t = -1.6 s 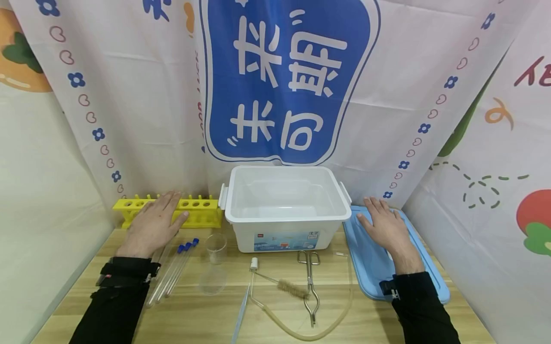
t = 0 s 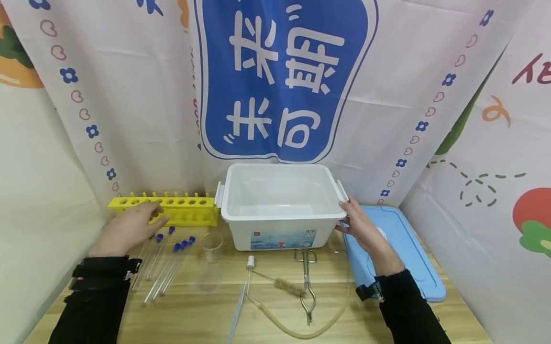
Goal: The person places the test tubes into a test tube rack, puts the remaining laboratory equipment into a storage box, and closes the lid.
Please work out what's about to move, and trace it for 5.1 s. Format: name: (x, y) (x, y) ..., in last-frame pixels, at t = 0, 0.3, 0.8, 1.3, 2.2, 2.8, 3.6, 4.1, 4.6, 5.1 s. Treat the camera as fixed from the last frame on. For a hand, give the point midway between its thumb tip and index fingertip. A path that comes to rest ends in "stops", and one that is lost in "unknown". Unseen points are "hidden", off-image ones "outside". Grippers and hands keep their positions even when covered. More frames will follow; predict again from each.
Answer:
clear test tube with blue cap: (142, 262) (142, 262) (141, 260) (141, 258) (134, 225) (129, 198) (122, 185) (130, 186) (129, 194) (132, 201)
left hand: (158, 216) (146, 227) (142, 238) (142, 243) (131, 201) (115, 183) (106, 170) (113, 172) (116, 180) (121, 188)

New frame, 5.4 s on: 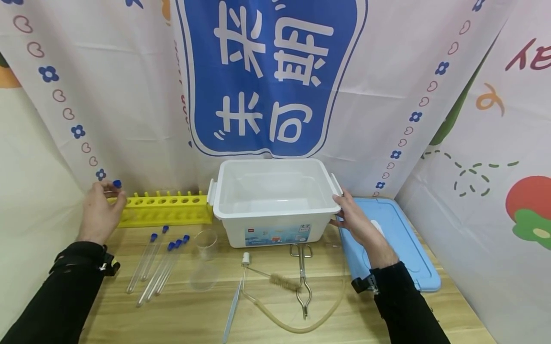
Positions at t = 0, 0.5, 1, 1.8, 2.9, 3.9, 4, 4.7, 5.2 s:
clear test tube with blue cap: (141, 265) (141, 265) (141, 265) (141, 265) (141, 265) (133, 266) (129, 266) (129, 250) (127, 234)
left hand: (112, 189) (110, 189) (109, 187) (129, 190) (149, 234) (140, 242) (139, 242) (140, 224) (136, 206)

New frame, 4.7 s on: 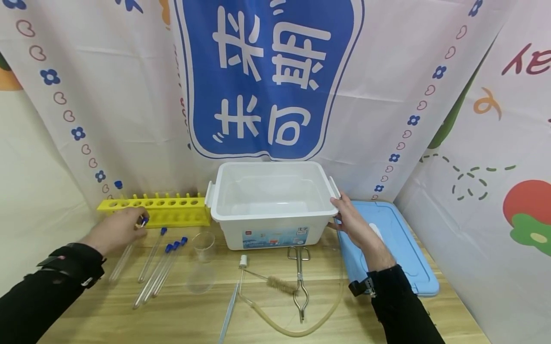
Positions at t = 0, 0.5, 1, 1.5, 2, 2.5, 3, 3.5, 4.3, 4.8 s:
clear test tube with blue cap: (127, 251) (126, 236) (127, 216) (127, 198) (125, 190) (125, 187) (131, 193) (136, 199) stops
left hand: (139, 226) (135, 207) (127, 190) (121, 174) (110, 166) (110, 169) (116, 177) (121, 184) stops

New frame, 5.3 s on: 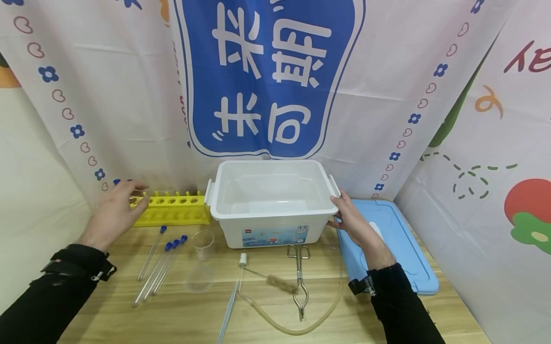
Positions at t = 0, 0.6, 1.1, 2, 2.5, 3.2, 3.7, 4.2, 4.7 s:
clear test tube with blue cap: (152, 254) (152, 254) (152, 254) (151, 254) (144, 254) (141, 255) (142, 240) (146, 224) (145, 211)
left hand: (140, 194) (155, 211) (162, 232) (155, 234) (153, 234) (150, 240) (151, 226) (150, 213) (149, 201)

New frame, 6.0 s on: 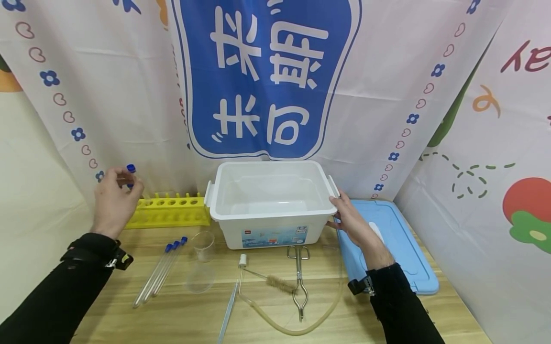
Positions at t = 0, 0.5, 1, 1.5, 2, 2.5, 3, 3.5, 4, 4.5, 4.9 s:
clear test tube with blue cap: (139, 188) (141, 193) (144, 198) stops
left hand: (128, 177) (130, 183) (134, 189) (137, 192) (139, 195) (135, 193) (139, 200) (155, 214) (159, 229) (161, 244) (159, 248)

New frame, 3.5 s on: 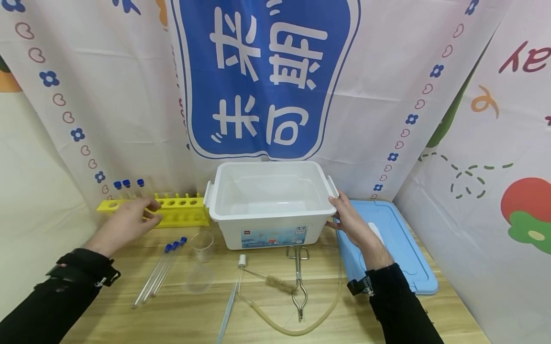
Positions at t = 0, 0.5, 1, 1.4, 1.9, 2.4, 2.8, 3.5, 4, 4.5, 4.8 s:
clear test tube with blue cap: (151, 277) (151, 277) (151, 277) (151, 277) (147, 276) (141, 273) (139, 268) (143, 243) (152, 218) (160, 201) (162, 193)
left hand: (154, 214) (159, 230) (160, 244) (159, 249) (159, 249) (159, 249) (158, 243) (159, 214) (156, 195) (153, 181) (149, 174)

